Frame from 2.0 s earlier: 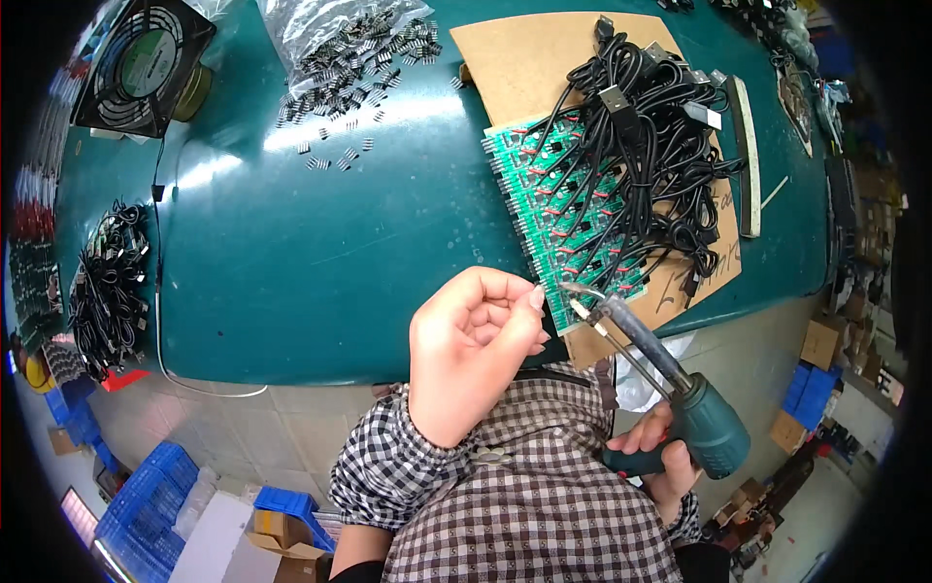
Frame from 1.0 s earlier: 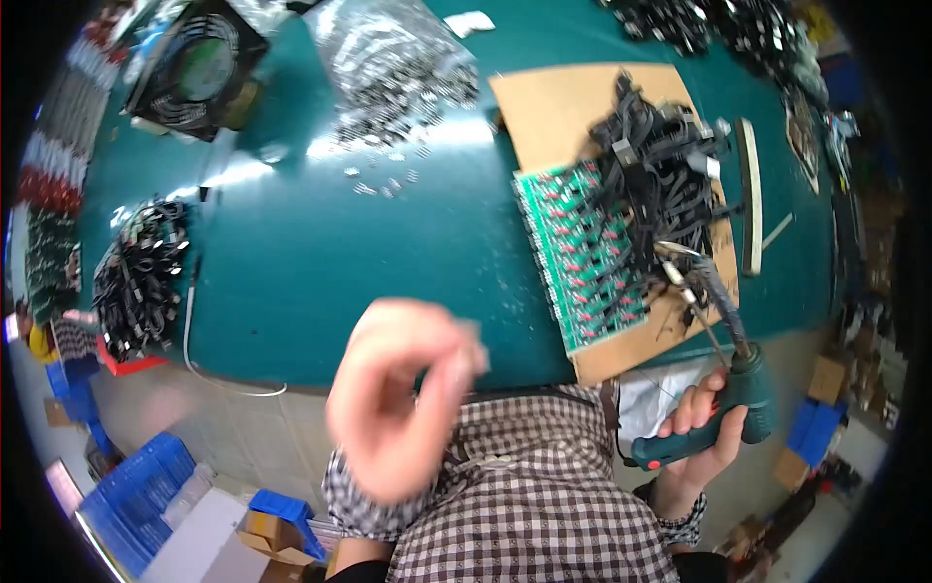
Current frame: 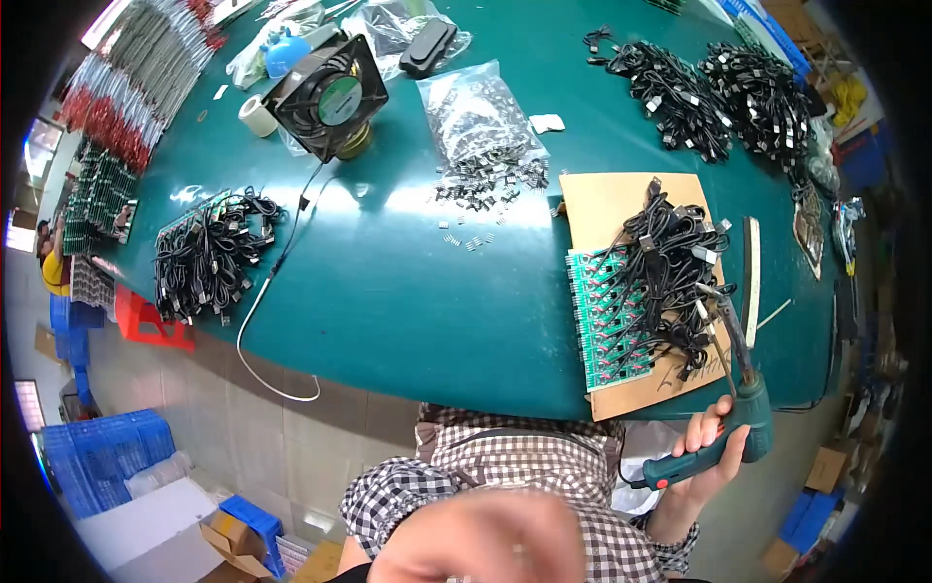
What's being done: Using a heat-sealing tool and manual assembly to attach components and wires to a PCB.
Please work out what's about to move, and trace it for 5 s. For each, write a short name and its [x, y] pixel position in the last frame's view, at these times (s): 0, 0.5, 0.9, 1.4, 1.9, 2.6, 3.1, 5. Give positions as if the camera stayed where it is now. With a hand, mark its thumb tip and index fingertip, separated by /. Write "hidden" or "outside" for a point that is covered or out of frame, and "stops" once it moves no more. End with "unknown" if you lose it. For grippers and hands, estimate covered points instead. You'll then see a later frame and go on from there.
green soldering gun: [748, 399] [752, 381] [757, 340] [752, 359] [715, 363] [676, 386] [652, 399] [679, 465]
small black pin header: hidden hidden hidden hidden [580, 354] [612, 409] [600, 417] [581, 366]
left hand: outside [522, 217]/[517, 192] [490, 201]/[492, 185] [489, 196]/[482, 193] [561, 354]/[569, 341] [599, 412]/[606, 400] [583, 423]/[588, 415] [574, 369]/[571, 374]
right hand: [749, 425]/[723, 403] [762, 394]/[741, 371] [757, 388]/[734, 361] [741, 398]/[729, 372] [679, 406]/[682, 361] [610, 409]/[627, 389] [613, 419]/[629, 401] [660, 493]/[639, 485]

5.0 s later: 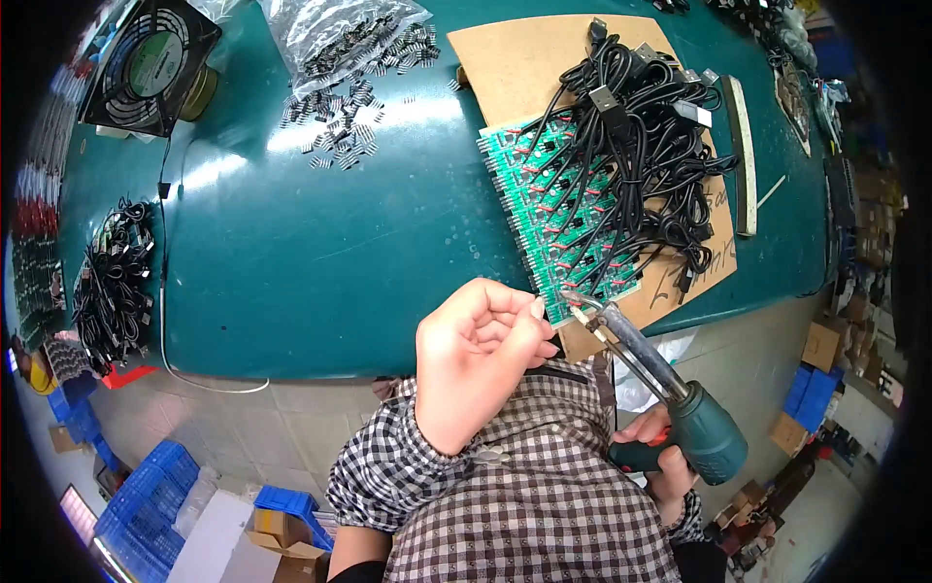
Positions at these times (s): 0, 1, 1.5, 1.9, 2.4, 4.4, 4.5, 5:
right hand: [671, 452]/[643, 430] [666, 450]/[642, 431] [659, 448]/[637, 428] [658, 452]/[641, 407] [665, 455]/[646, 405] [669, 458]/[644, 432] [669, 456]/[644, 432] [681, 452]/[653, 421]

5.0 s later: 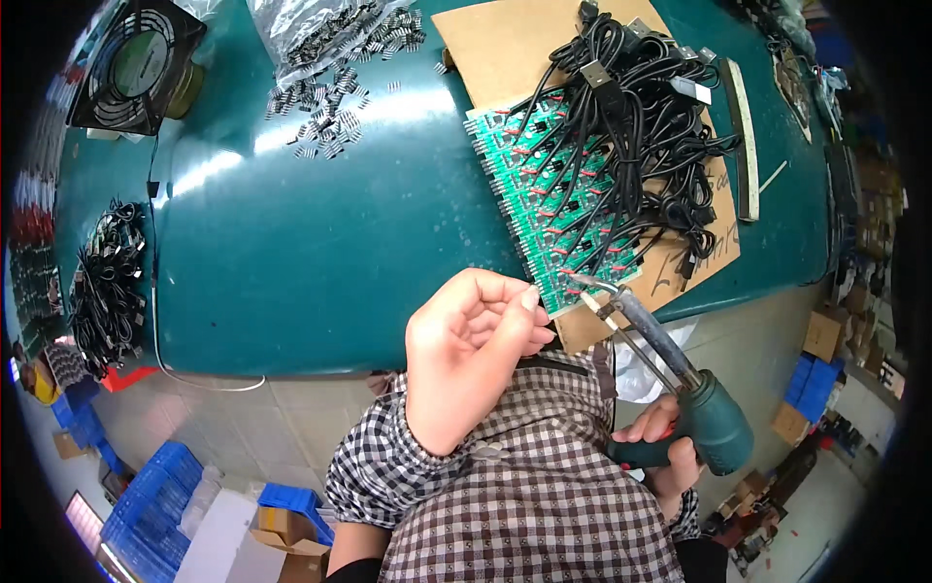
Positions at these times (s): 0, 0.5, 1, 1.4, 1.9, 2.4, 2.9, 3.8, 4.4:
green soldering gun: [702, 394] [730, 364] [737, 349] [741, 348] [738, 345] [735, 330] [718, 318] [681, 341] [678, 341]
small black pin header: hidden hidden hidden hidden hidden [432, 200] [608, 381] [591, 388] [571, 374]
left hand: [528, 294]/[529, 295] [548, 315]/[538, 307] [359, 144]/[346, 130] [354, 148]/[338, 145] [358, 152]/[345, 151] [413, 196]/[423, 193] [590, 373]/[575, 329] [571, 397]/[580, 385] [549, 395]/[554, 375]
right hand: [685, 446]/[656, 414] [718, 416]/[684, 373] [730, 404]/[691, 354] [735, 404]/[696, 355] [728, 400]/[684, 360] [726, 389]/[686, 335] [604, 398]/[640, 331] [584, 386]/[594, 368] [584, 379]/[599, 361]

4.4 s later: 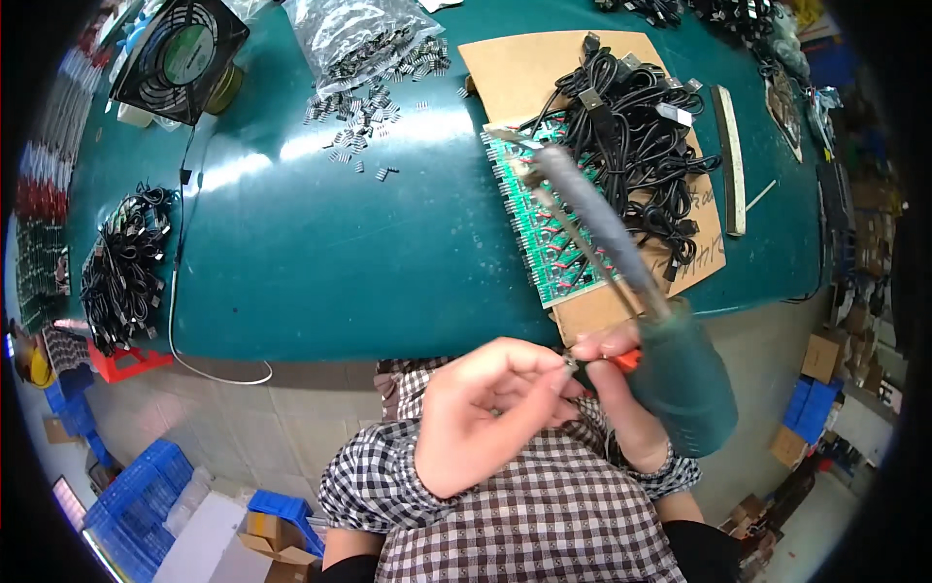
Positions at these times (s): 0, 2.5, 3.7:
green soldering gun: [666, 332] [677, 403] [670, 401]
small black pin header: [569, 361] hidden [543, 300]
right hand: [581, 369]/[594, 350] [659, 448]/[636, 423] [652, 443]/[628, 433]

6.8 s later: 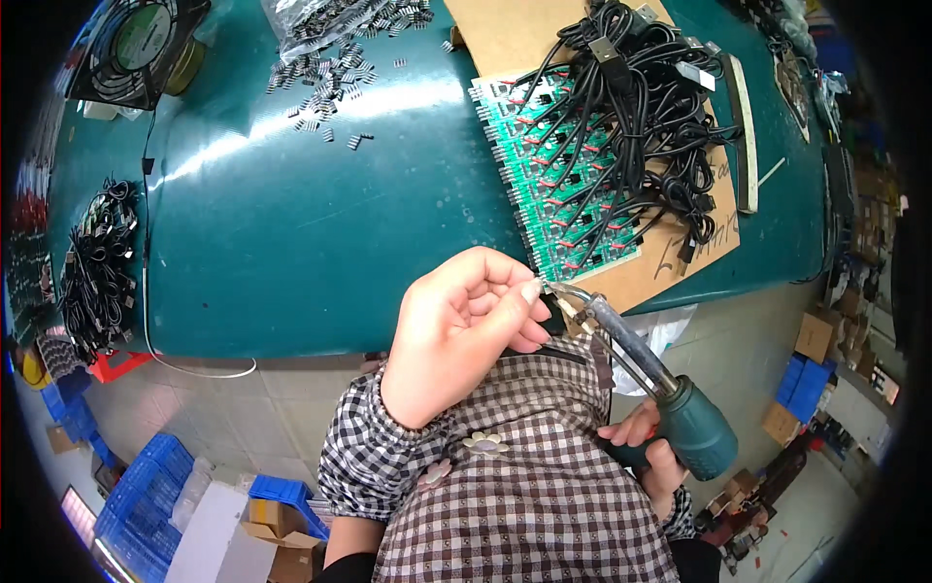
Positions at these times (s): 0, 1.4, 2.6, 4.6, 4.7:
green soldering gun: [679, 399] [679, 399] [771, 338] [817, 193] [817, 193]
green circuit board panel with pin headers and USB cables: [559, 178] [559, 178] [559, 178] [665, 15] [662, 1]
left hand: [530, 287]/[532, 287] [531, 287]/[533, 287] [461, 267]/[457, 241] outside outside
right hand: [658, 446]/[641, 393] [658, 444]/[643, 393] [771, 362]/[742, 332] [803, 45]/[806, 34] [797, 14]/[794, 4]

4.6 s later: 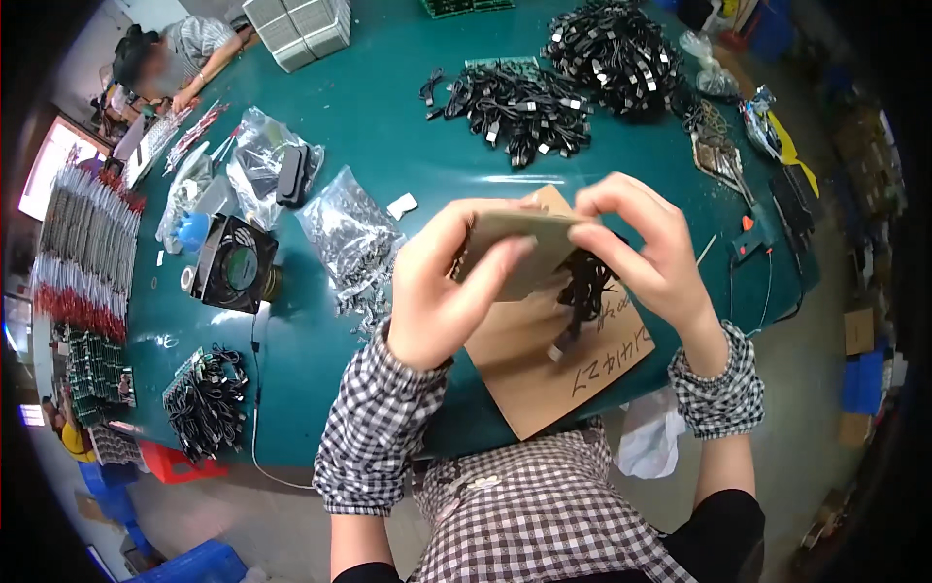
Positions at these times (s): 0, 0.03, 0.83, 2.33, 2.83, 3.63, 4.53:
green circuit board panel with pin headers and USB cables: [517, 254] [514, 245] [474, 232] [240, 399] [149, 403] [199, 385] [199, 385]
narrow green circuit board strip with USB cables: hidden hidden [525, 232] [507, 383] [507, 383] [501, 366] [498, 359]
left hand: [515, 258]/[501, 220] [517, 239]/[504, 208] [481, 213]/[466, 205] [211, 462]/[217, 430] [127, 427]/[139, 413] [426, 397]/[420, 379] [482, 366]/[478, 358]
right hand: [583, 240]/[589, 223] [573, 221]/[579, 204] [506, 223]/[517, 201] [366, 508]/[316, 500] [554, 303]/[542, 276] [522, 358]/[520, 304] [656, 237]/[672, 218]

